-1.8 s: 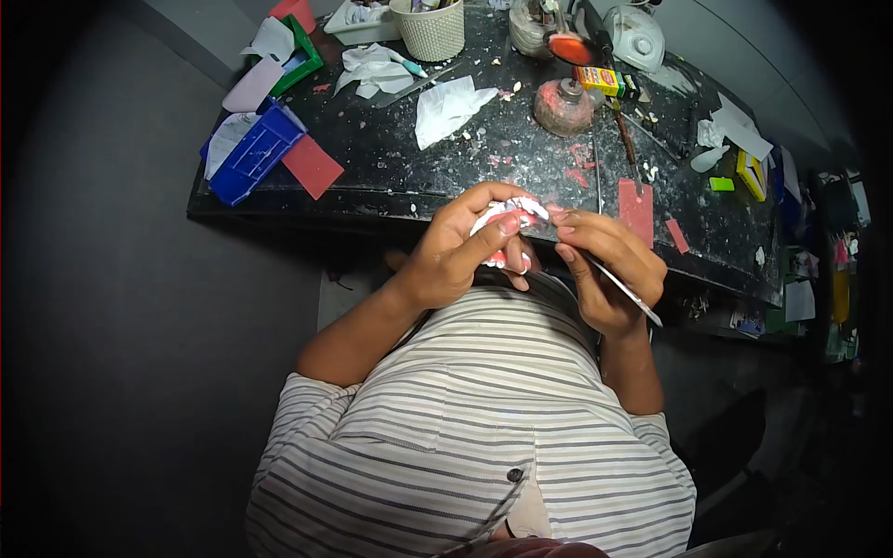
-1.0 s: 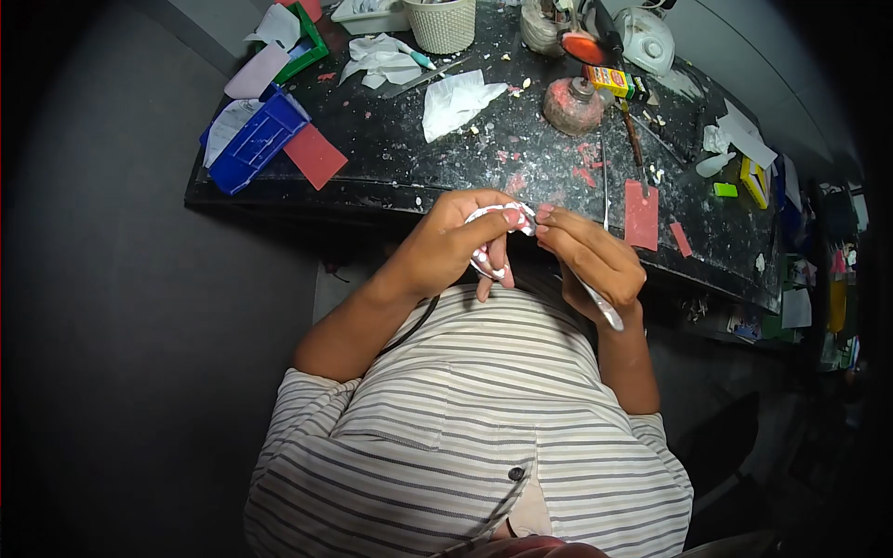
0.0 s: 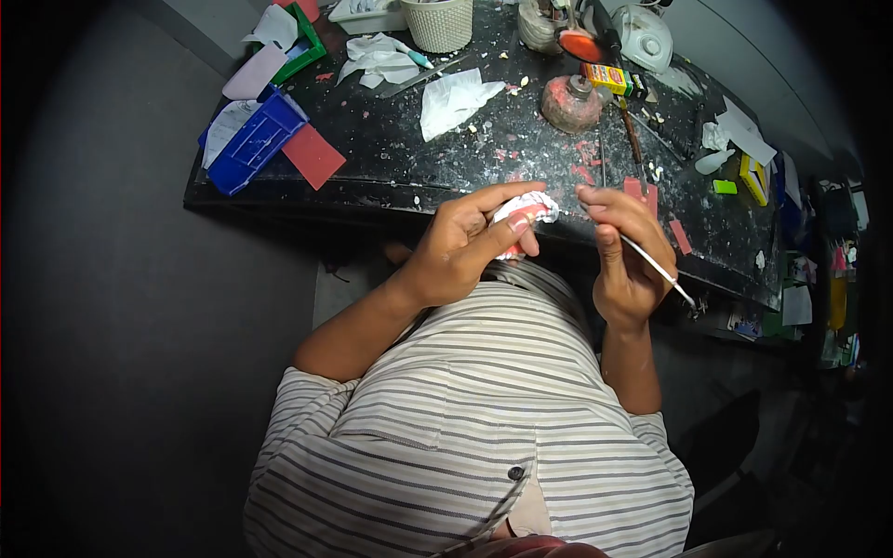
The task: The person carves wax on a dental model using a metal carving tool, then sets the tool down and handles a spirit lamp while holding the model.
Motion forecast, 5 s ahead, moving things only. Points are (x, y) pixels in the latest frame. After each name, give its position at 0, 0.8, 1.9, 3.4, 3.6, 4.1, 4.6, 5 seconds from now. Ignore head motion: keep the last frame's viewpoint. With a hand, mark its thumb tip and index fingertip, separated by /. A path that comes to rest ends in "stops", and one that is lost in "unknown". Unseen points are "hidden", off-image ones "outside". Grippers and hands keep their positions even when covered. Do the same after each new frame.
flat metal wax knife: (642, 254) (616, 281) (625, 267) (619, 263) (627, 250) (618, 263) (618, 252) (621, 252)
left hand: (518, 222)/(539, 194) (507, 215)/(538, 193) (535, 236)/(533, 165) (532, 238)/(532, 178) stops
right hand: (592, 218)/(593, 208) (556, 243)/(561, 229) (571, 233)/(571, 215) (560, 232)/(556, 220) (568, 222)/(564, 211) (555, 233)/(552, 224) (562, 223)/(557, 214) (566, 227)/(560, 218)

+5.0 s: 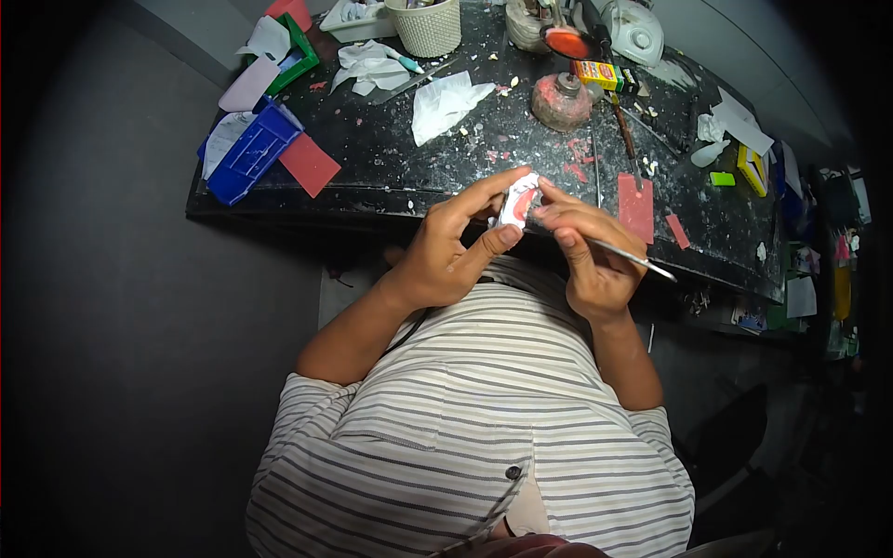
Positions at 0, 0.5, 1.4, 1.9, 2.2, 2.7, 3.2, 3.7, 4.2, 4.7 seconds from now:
white dental model with pink wax: (519, 202) (520, 203) (516, 203) (508, 202) (499, 201) (479, 200) (502, 184) (498, 209) (499, 218) (506, 227)
flat metal wax knife: (611, 248) (607, 248) (617, 247) (667, 198) (667, 212) (647, 188) (683, 194) (632, 183) stops
thin metal carving tool: (597, 179) (597, 179) (597, 179) (597, 179) (597, 179) (597, 179) (597, 179) (597, 179) (601, 191) (650, 247)
left hand: (523, 234)/(520, 176) (516, 230)/(523, 174) (513, 215)/(515, 160) (486, 200)/(518, 159) (510, 235)/(498, 157) (502, 210)/(462, 184) (446, 160)/(505, 157) (526, 249)/(512, 165) (534, 265)/(518, 175) (540, 281)/(528, 186)
right hand: (554, 225)/(549, 217) (553, 221)/(548, 211) (559, 228)/(551, 215) (633, 205)/(616, 199) (621, 200)/(611, 202) (625, 187)/(635, 224) (653, 177)/(644, 180) (601, 212)/(619, 210) (622, 223)/(621, 217) (595, 254)/(605, 237)

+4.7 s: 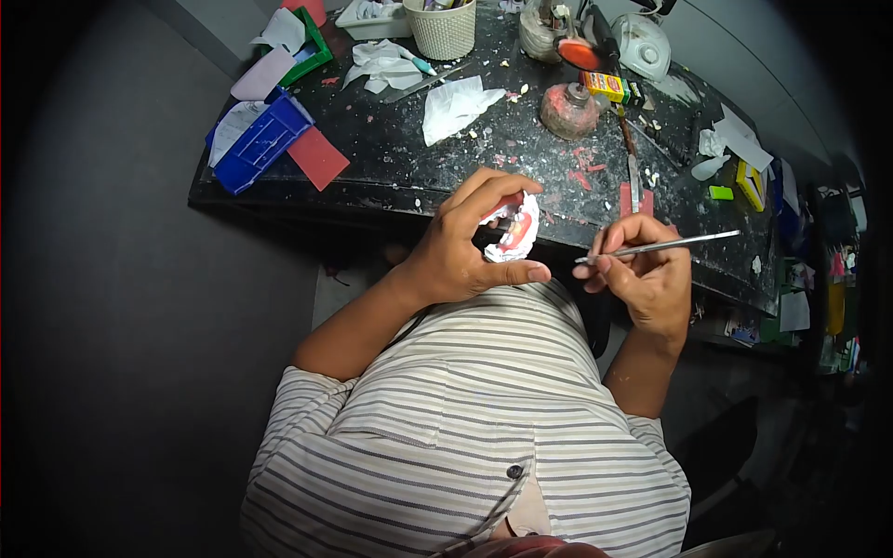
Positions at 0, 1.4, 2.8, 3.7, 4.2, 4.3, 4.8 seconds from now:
white dental model with pink wax: (513, 227) (516, 230) (518, 232) (512, 229) (505, 213) (491, 216) (489, 247)
thin metal carving tool: (656, 247) (606, 266) (619, 274) (619, 276) (669, 230) (668, 215) (582, 256)
left hand: (544, 281)/(536, 189) (534, 309)/(530, 184) (525, 310)/(533, 185) (512, 290)/(523, 179) (464, 190)/(528, 194) (447, 149)/(503, 203) (487, 175)/(511, 222)
right hand: (598, 257)/(608, 242) (552, 237)/(553, 227) (549, 241)/(548, 233) (547, 239)/(547, 230) (635, 220)/(617, 220) (647, 237)/(621, 227) (528, 244)/(529, 228)

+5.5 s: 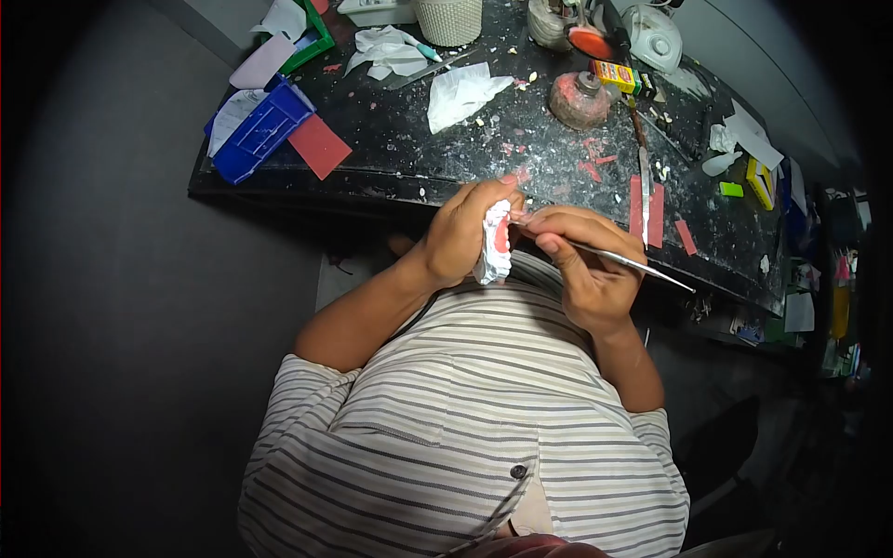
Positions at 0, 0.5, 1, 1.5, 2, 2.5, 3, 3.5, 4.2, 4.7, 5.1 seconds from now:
thin metal carving tool: (606, 255) (602, 269) (599, 263) (646, 225) (597, 254) (596, 256) (598, 254) (595, 240) (590, 239) (594, 241) (657, 206)
left hand: (502, 178)/(514, 225) (501, 194)/(515, 209) (501, 198)/(510, 206) (500, 167)/(493, 223) (507, 179)/(519, 216) (504, 178)/(518, 214) (503, 174)/(517, 211) (500, 171)/(515, 205) (504, 173)/(510, 213) (500, 173)/(516, 216) (499, 163)/(519, 229)
right hand: (531, 244)/(531, 233) (528, 245)/(529, 236) (527, 241)/(527, 233) (608, 241)/(583, 240) (536, 237)/(530, 224) (535, 244)/(529, 234) (534, 238)/(529, 226) (537, 223)/(530, 216) (530, 235)/(525, 230) (535, 230)/(529, 223) (607, 214)/(595, 213)

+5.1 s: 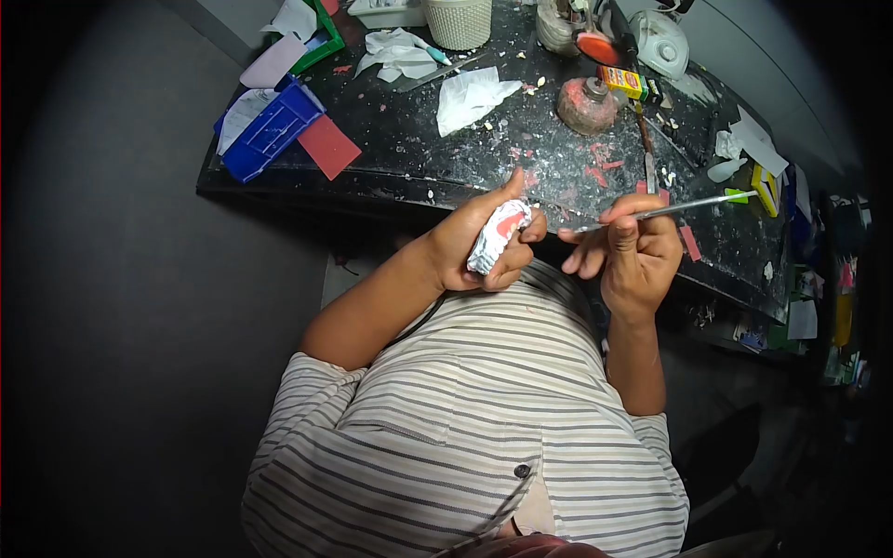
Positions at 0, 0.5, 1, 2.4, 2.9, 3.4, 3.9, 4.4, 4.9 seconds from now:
white dental model with pink wax: (498, 234) (525, 223) (531, 198) (528, 196) (528, 205) (529, 206) (531, 200) (523, 210) (519, 217)
thin metal carving tool: (661, 212) (609, 258) (625, 269) (630, 283) (635, 275) (641, 253) (638, 272) (609, 269) (624, 262)
left hand: (506, 167)/(525, 233) (515, 177)/(558, 209) (489, 185)/(546, 164) (545, 229)/(532, 142) (517, 196)/(552, 168) (526, 202)/(551, 167) (538, 230)/(537, 149) (511, 183)/(554, 173) (514, 189)/(551, 195)
right hand: (612, 219)/(601, 218) (573, 202)/(578, 168) (571, 231)/(571, 209) (566, 235)/(571, 223) (560, 236)/(567, 220) (572, 233)/(580, 218) (585, 223)/(574, 190) (562, 227)/(560, 203) (562, 235)/(556, 221)

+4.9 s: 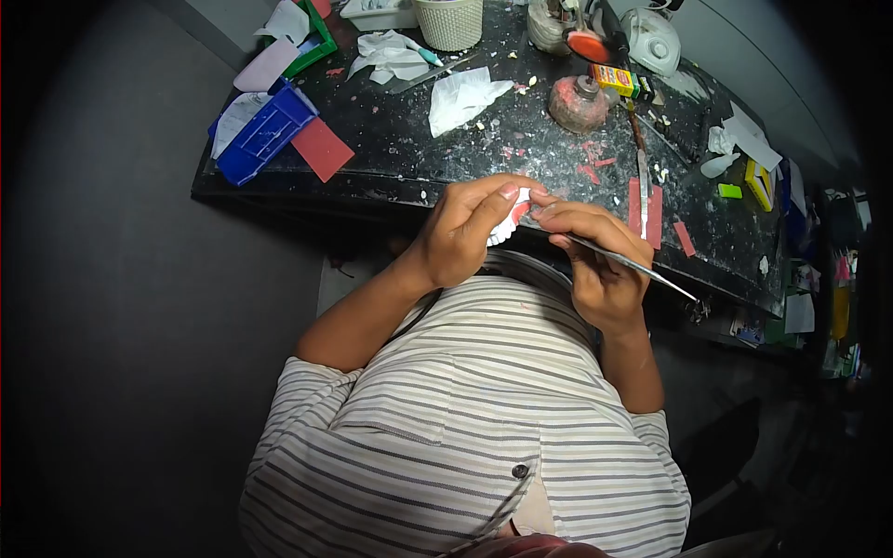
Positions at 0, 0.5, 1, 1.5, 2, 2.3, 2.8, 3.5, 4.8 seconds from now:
white dental model with pink wax: (511, 215) (510, 219) (508, 214) (506, 212) (507, 211) (506, 210) (487, 193) (538, 210) (523, 183)
thin metal carving tool: (617, 258) (605, 262) (607, 251) (609, 244) (611, 241) (610, 247) (701, 216) (633, 243) (621, 277)
left hand: (506, 187)/(543, 193) (509, 196)/(525, 205) (507, 186)/(537, 189) (498, 181)/(542, 193) (497, 178)/(543, 190) (495, 173)/(543, 184) (476, 163)/(528, 169) (525, 191)/(558, 163) (533, 214)/(519, 211)
right hand: (554, 233)/(548, 218) (553, 243)/(541, 226) (547, 227)/(540, 217) (549, 223)/(548, 212) (548, 226)/(547, 214) (549, 219)/(548, 208) (659, 212)/(644, 208) (581, 214)/(580, 194) (559, 230)/(563, 214)

